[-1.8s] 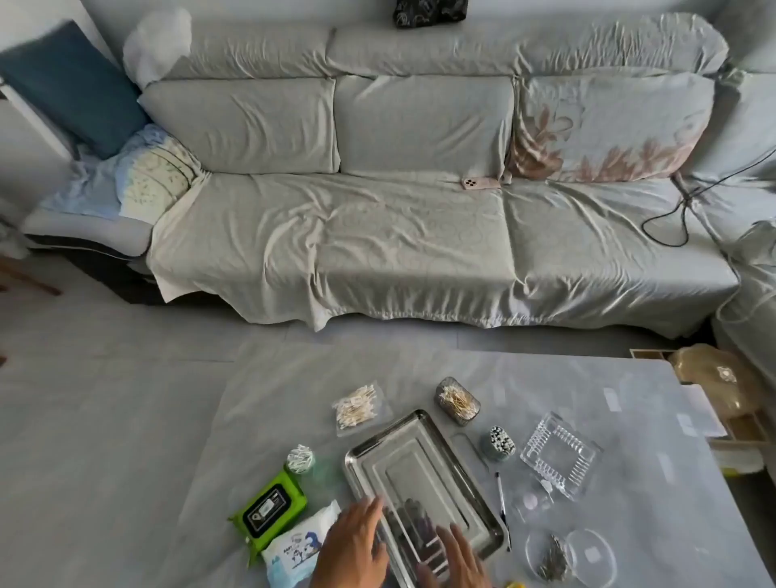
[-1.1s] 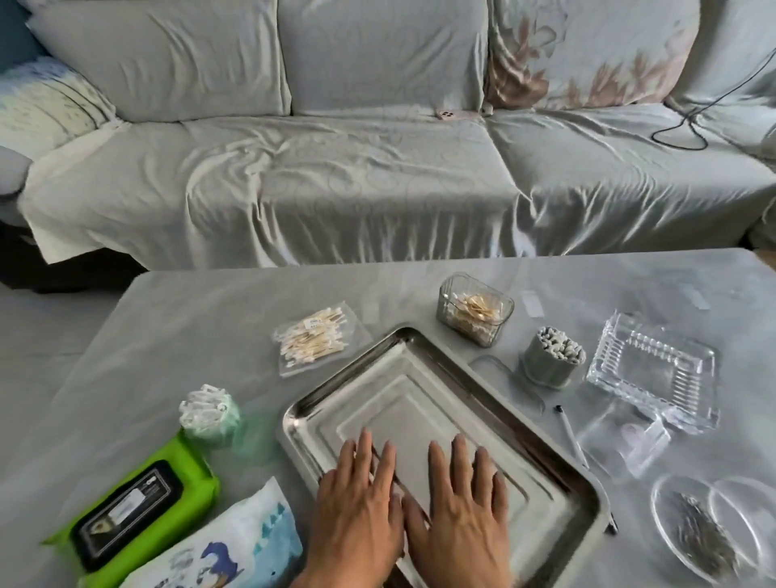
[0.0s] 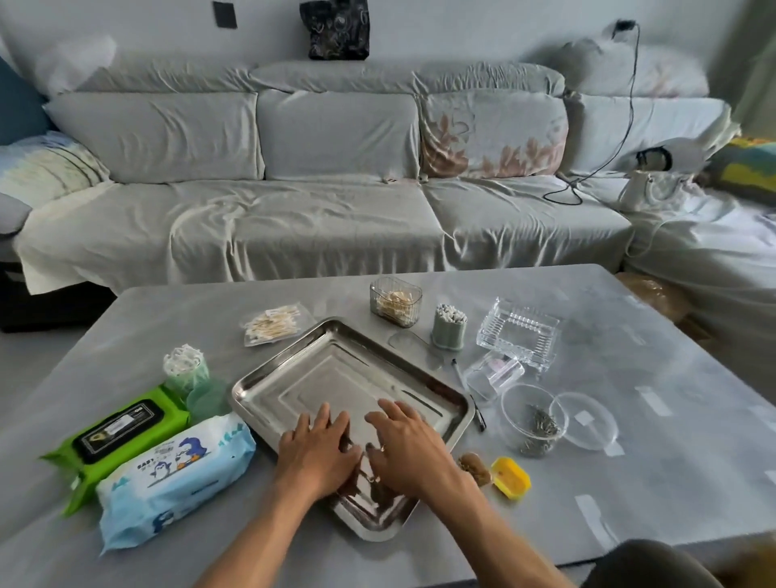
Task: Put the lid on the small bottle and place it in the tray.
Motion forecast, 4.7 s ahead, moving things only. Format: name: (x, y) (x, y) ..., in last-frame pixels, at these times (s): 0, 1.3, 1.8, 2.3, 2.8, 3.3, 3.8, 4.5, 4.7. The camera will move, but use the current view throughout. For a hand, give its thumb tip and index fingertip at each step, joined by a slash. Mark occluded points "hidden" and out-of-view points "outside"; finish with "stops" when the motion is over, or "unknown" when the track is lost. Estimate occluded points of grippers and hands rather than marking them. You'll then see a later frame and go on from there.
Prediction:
stainless steel tray: (352, 415) (352, 415) (352, 415) (352, 415) (352, 415) (352, 415) (352, 415) (360, 408) (367, 408)
small bottle with brown contents: (473, 469) (416, 459) (381, 468) (388, 468) (394, 471) (390, 465) (400, 459) (450, 449) (445, 435)
yellow bottle lid: (510, 478) (461, 456) (409, 444) (416, 449) (425, 464) (423, 453) (418, 443) (453, 417) (440, 407)
left hand: (358, 440)/(344, 414) (439, 479)/(427, 429) (405, 490)/(395, 443) (411, 490)/(401, 437) (414, 495)/(416, 435) (422, 486)/(407, 420) (432, 484)/(412, 429) (393, 532)/(406, 510) (317, 522)/(345, 509)
right hand: (373, 445)/(367, 413) (460, 486)/(454, 452) (398, 468)/(404, 443) (402, 474)/(408, 458) (410, 474)/(409, 456) (418, 441)/(398, 443) (414, 439)/(390, 450) (440, 449)/(446, 431) (437, 430)/(456, 411)

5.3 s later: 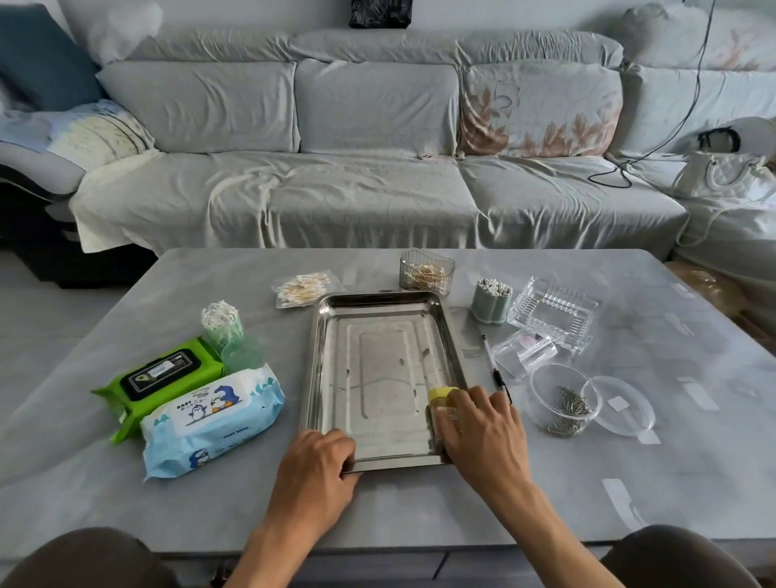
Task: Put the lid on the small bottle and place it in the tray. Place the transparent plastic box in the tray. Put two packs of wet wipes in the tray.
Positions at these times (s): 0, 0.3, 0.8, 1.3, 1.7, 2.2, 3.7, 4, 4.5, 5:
clear ribbed square box: (554, 313) (554, 313) (557, 307) (554, 310) (543, 270) (401, 322) (404, 336) stops
blue baby wipes pack: (212, 418) (212, 418) (212, 418) (212, 418) (212, 418) (212, 418) (212, 418) (212, 418) (227, 403) (365, 411)
left hand: (353, 497)/(343, 483) (424, 447)/(402, 406) (429, 378)/(434, 350) (423, 379)/(433, 351) (381, 372)/(397, 349) (359, 388)/(364, 361) (370, 409)/(368, 367) (273, 403)/(274, 361) (239, 423)/(221, 368) (371, 428)/(361, 366)
right hand: (442, 415)/(453, 414) (470, 371)/(475, 373) (565, 341)/(553, 324) (570, 339)/(566, 335) (557, 315)/(558, 302) (415, 354)/(413, 340) (406, 381)/(415, 365) (364, 402)/(365, 385) (398, 427)/(396, 418) (418, 448)/(426, 392)

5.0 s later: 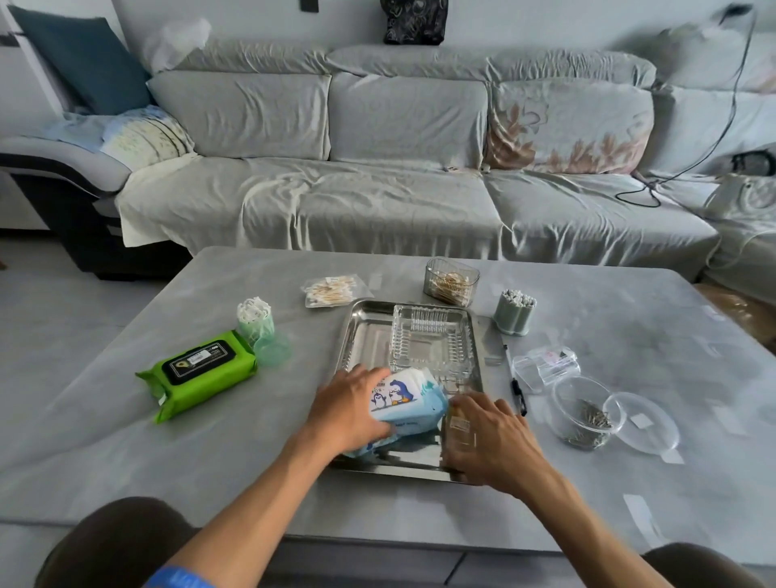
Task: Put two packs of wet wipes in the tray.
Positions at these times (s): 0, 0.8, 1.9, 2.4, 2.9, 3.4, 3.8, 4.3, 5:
small bottle with brown contents: (460, 432) (470, 405) (471, 446) stops
yellow bottle lid: hidden (465, 384) (467, 414) stops
blue baby wipes pack: (390, 410) (404, 431) (398, 432) (399, 433) (385, 431) stops
green wet wipes pack: (199, 370) (199, 370) (199, 370) (199, 370) (208, 372) (320, 335) (421, 347) (434, 372) (437, 372)
left hand: (397, 426)/(389, 367) (397, 461)/(420, 395) (415, 461)/(413, 392) (397, 426)/(394, 376) (236, 396)/(197, 354) (332, 379)/(326, 315) (412, 376)/(386, 297) (406, 361)/(398, 333) (408, 366)/(398, 333)
right hand: (442, 448)/(451, 395) (458, 426)/(459, 371) (447, 369)/(440, 359) (446, 364)/(444, 352) (379, 398)/(380, 398) (396, 348)/(404, 336) (444, 341)/(455, 321) (462, 365)/(461, 351) (490, 376)/(495, 346)

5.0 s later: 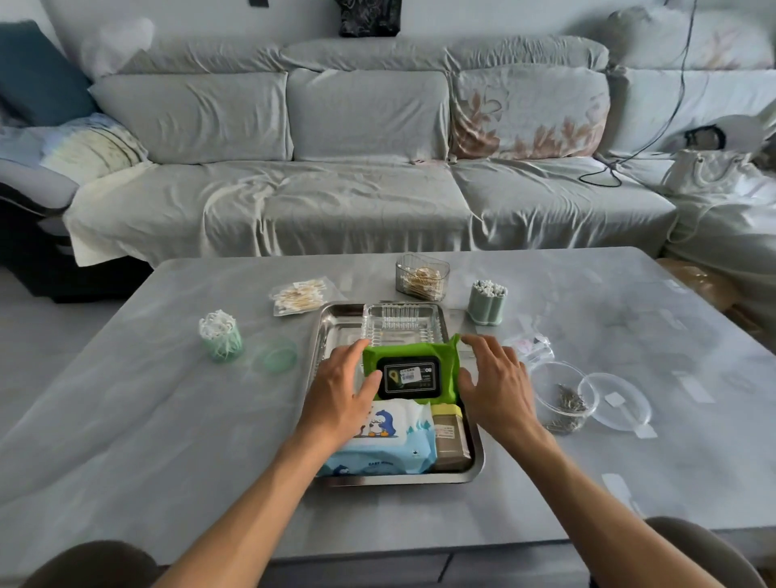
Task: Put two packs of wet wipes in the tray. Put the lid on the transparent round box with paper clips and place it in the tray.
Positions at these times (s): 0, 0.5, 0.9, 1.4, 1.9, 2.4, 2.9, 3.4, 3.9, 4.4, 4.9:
clear round box of paper clips: (561, 398) (554, 389) (523, 389) (487, 390) (474, 390) (477, 390) (452, 401) (419, 408) (414, 411) (417, 398) (411, 390)
clear round lid: (615, 401) (615, 401) (615, 401) (653, 426) (563, 393) (553, 393) (506, 401) (453, 403) (449, 406) (451, 398) (435, 384)
left hand: (380, 370)/(369, 336) (441, 383)/(442, 361) (509, 355)/(530, 363) (463, 352)/(482, 353) (448, 356)/(476, 357) (452, 354)/(479, 355) (438, 364)/(449, 356) (439, 392)/(433, 353) (438, 402)/(439, 360) (440, 406)/(419, 347) (426, 380)/(414, 342)
right hand: (466, 371)/(469, 340) (522, 403)/(558, 379) (501, 402)/(529, 352) (583, 404)/(619, 394) (553, 417)/(587, 386) (533, 416)/(562, 372) (494, 450)/(498, 354) (447, 451)/(435, 344) (443, 457)/(428, 358) (438, 463)/(436, 347) (421, 420)/(428, 339)

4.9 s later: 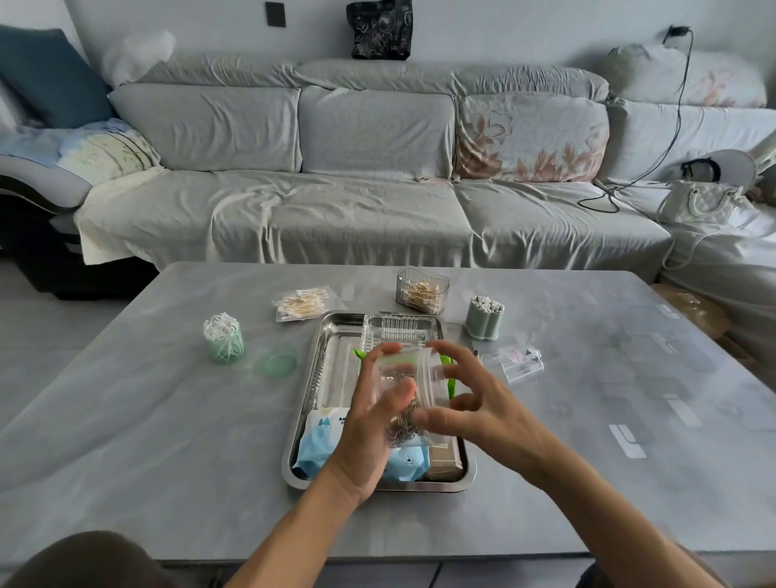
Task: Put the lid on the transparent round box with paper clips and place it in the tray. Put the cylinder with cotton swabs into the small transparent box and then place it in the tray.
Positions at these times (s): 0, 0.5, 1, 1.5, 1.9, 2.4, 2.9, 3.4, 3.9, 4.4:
clear round box of paper clips: (405, 395) (434, 295) (393, 333) (399, 336) stops
clear round lid: (428, 390) (438, 286) (393, 325) (399, 331) stops
gray-green cotton swab cylinder: (484, 318) (484, 318) (484, 318) (484, 318) (484, 318) (486, 316) (491, 295) (330, 381) (325, 409) (326, 415)
clear cover box with knob: (517, 364) (517, 364) (517, 364) (512, 361) (509, 359) (510, 359) (520, 356) (409, 347) (358, 355) (358, 361)
left hand: (419, 386)/(409, 350) (366, 344)/(367, 334) (362, 362)/(366, 346) (380, 352)/(379, 330) (465, 336)/(459, 308) (499, 329)/(481, 295) (505, 302)/(477, 282) (345, 396)/(324, 355) (333, 437)/(328, 379) (334, 437)/(325, 376)
right hand: (413, 423)/(423, 347) (404, 313)/(443, 276) (370, 348)/(399, 312) (483, 345)/(477, 327) (507, 377)/(509, 343) (512, 362)/(507, 338) (509, 370)/(528, 352) (400, 350)/(424, 329) (356, 358)/(361, 322) (349, 369)/(359, 327)

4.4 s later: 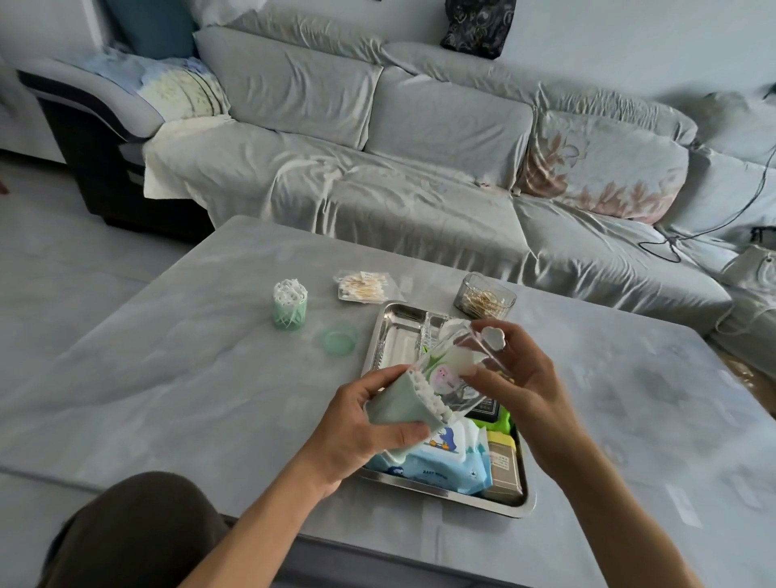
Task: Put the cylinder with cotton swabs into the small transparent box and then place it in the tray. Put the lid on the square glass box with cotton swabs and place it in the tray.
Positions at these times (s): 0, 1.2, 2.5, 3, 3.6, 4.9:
gray-green cotton swab cylinder: (407, 410) (368, 368) (390, 385) (386, 393) (386, 393) hidden
clear cover box with knob: (458, 365) (370, 354) (396, 361) (389, 382) (389, 382) hidden
square glass box of cotton swabs: (485, 298) (485, 298) (485, 298) (485, 298) (480, 302) (477, 365)
clear rectangular lid: (515, 362) (515, 362) (515, 362) (515, 362) (515, 359) (531, 336)
left hand: (427, 438)/(421, 373) (386, 405)/(371, 324) (420, 363)/(399, 321) (461, 302)/(466, 279) (474, 296)/(469, 294) (476, 368)/(436, 320)
right hand: (462, 373)/(473, 332) (460, 381)/(467, 359) (454, 366)/(454, 352) (516, 353)/(516, 341) (537, 370)/(535, 373) (546, 364)/(537, 376)

